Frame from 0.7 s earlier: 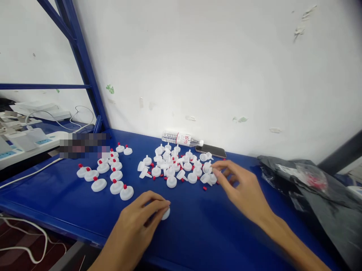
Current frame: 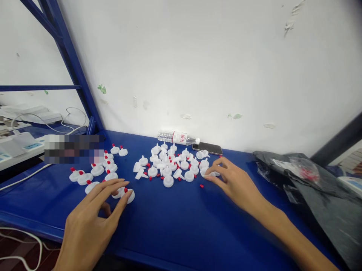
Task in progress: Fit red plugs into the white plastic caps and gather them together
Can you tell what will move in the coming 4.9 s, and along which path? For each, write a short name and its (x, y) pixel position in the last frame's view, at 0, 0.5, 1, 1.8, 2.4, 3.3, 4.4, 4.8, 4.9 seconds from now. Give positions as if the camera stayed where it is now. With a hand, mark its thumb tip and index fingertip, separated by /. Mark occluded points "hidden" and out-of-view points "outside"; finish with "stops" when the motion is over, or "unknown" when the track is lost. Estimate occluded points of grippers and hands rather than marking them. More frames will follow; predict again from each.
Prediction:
white plastic cap: (205, 173) (184, 213) (174, 204) (179, 214) (182, 217) (138, 200) (121, 190) stops
white plastic cap: (208, 176) (208, 176) (208, 176) (208, 176) (208, 176) (210, 176) (190, 202) (179, 213) (179, 214)
small red plug: (202, 186) hidden hidden hidden hidden (136, 193) (120, 184) stops
small red plug: hidden hidden hidden hidden hidden hidden hidden (182, 202) (178, 209)
left hand: (127, 192)/(126, 183) (178, 213)/(189, 195) (177, 208)/(179, 191) (179, 219)/(182, 190) (179, 212)/(191, 209) (138, 197)/(136, 187) (188, 206)/(191, 197) (177, 216)/(183, 205) (177, 216)/(184, 206)
right hand: (207, 176)/(206, 177) (186, 200)/(183, 203) (199, 185)/(201, 189) (177, 212)/(172, 215) (176, 215)/(172, 213) (211, 171)/(209, 174) (208, 174)/(204, 172) (184, 205)/(182, 204) (181, 211)/(176, 210)

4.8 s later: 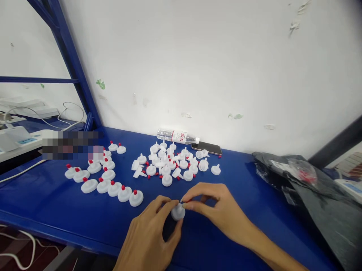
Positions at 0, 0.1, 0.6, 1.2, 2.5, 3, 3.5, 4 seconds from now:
white plastic cap: (178, 212) (178, 213) (171, 213) (137, 192) stops
white plastic cap: (215, 170) (215, 170) (215, 170) (215, 169) (177, 212) (177, 215) (178, 217) (181, 225)
small red plug: (181, 202) (177, 208) (172, 207) (136, 186) stops
small red plug: hidden hidden hidden hidden (193, 177) (194, 181) (180, 210) hidden
left hand: (175, 216)/(181, 204) (176, 216)/(183, 206) (168, 215)/(173, 203) (136, 196)/(134, 187) (175, 215)/(179, 205) (172, 219)/(173, 189) (177, 221)/(177, 189) (175, 223)/(185, 214)
right hand: (184, 205)/(181, 204) (180, 211)/(175, 209) (188, 194)/(186, 190) (213, 167)/(212, 165) (196, 179)/(193, 180) (193, 183)/(190, 181) (174, 217)/(174, 216) (192, 200)/(189, 193)

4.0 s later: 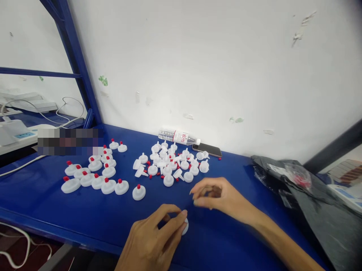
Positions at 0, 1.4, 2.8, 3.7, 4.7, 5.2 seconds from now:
white plastic cap: (184, 225) (126, 198) stops
white plastic cap: (204, 167) (180, 197) (171, 205) (173, 204) (216, 171) (214, 172)
small red plug: hidden hidden (190, 185) (183, 196) hidden hidden
left hand: (177, 223)/(188, 214) (167, 210)/(167, 192) (174, 209)/(173, 192) (176, 207)/(177, 195) (171, 204)/(170, 193) (171, 204)/(173, 195)
right hand: (195, 201)/(191, 193) (188, 199)/(184, 195) (192, 185)/(189, 185) (179, 198)/(179, 196) (217, 167)/(215, 166) (213, 160)/(209, 156)

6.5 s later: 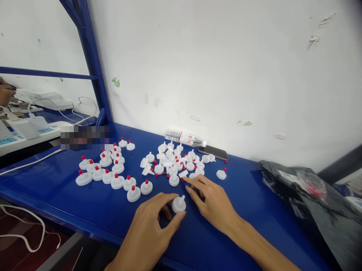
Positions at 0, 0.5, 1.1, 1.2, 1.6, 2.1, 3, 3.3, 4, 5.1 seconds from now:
white plastic cap: (179, 205) (179, 204) (176, 205) (176, 206) (189, 198) (212, 182) stops
white plastic cap: (200, 172) (200, 172) (200, 172) (200, 172) (200, 172) (200, 172) (173, 202) (173, 204) stops
small red plug: (182, 180) (183, 190) (180, 199) hidden hidden hidden hidden hidden hidden hidden
small red plug: hidden hidden hidden hidden hidden hidden hidden hidden (194, 171) (182, 191)
right hand: (190, 187)/(182, 179) (187, 192)/(183, 190) (185, 199)/(178, 200) (183, 202)/(176, 202) (191, 196)/(187, 196) (208, 176)/(205, 170) (204, 183)/(191, 176) (204, 171)/(196, 165) (199, 175)/(193, 170) (187, 192)/(184, 190)

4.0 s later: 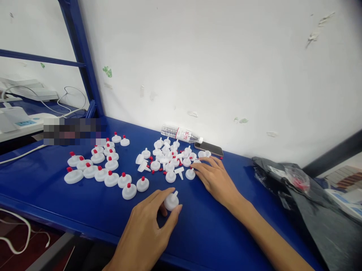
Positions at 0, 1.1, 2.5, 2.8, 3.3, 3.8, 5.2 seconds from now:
white plastic cap: (171, 202) (171, 203) (226, 168) stops
white plastic cap: hidden (208, 154) (208, 154) (208, 154) (208, 154) hidden (185, 200)
small red plug: (191, 167) (181, 188) hidden hidden hidden hidden (229, 164)
left hand: (179, 203)/(177, 190) (177, 204)/(179, 193) (181, 206)/(178, 195) (181, 205)/(179, 199) (185, 202)/(191, 199) (182, 197)/(188, 165) (183, 205)/(192, 196)
right hand: (197, 171)/(190, 167) (186, 188)/(182, 187) (230, 165)/(228, 165) (226, 164)/(225, 161) (208, 159)/(206, 152) (199, 173)/(191, 155) (221, 159)/(223, 160)

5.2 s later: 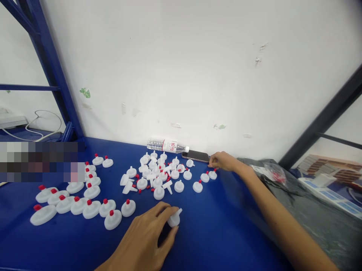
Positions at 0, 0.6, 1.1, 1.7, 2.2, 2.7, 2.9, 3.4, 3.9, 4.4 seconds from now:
white plastic cap: (174, 218) (174, 220) (172, 212) (179, 193) (214, 169) hidden hidden hidden (209, 171) hidden
white plastic cap: (190, 163) (190, 163) (190, 163) (190, 163) (190, 163) (190, 163) (189, 164) (185, 175) (163, 207) (175, 221)
small red plug: (210, 165) (209, 164) (181, 189) hidden hidden hidden hidden hidden (212, 167) hidden
left hand: (172, 224)/(182, 212) (173, 226)/(182, 215) (174, 220)/(179, 197) (173, 219)/(170, 188) (171, 219)/(177, 189) (170, 219)/(178, 192) (170, 219)/(179, 193) (170, 215)/(166, 182) (164, 207)/(171, 196) (173, 224)/(181, 216)
right hand: (208, 166)/(211, 166) (208, 164)/(210, 164) (184, 189)/(181, 187) (184, 185)/(183, 182) (215, 165)/(216, 166) (200, 162)/(197, 163) (191, 167)/(186, 166) (193, 174)/(180, 170) (178, 202)/(163, 211) (196, 163)/(194, 164)

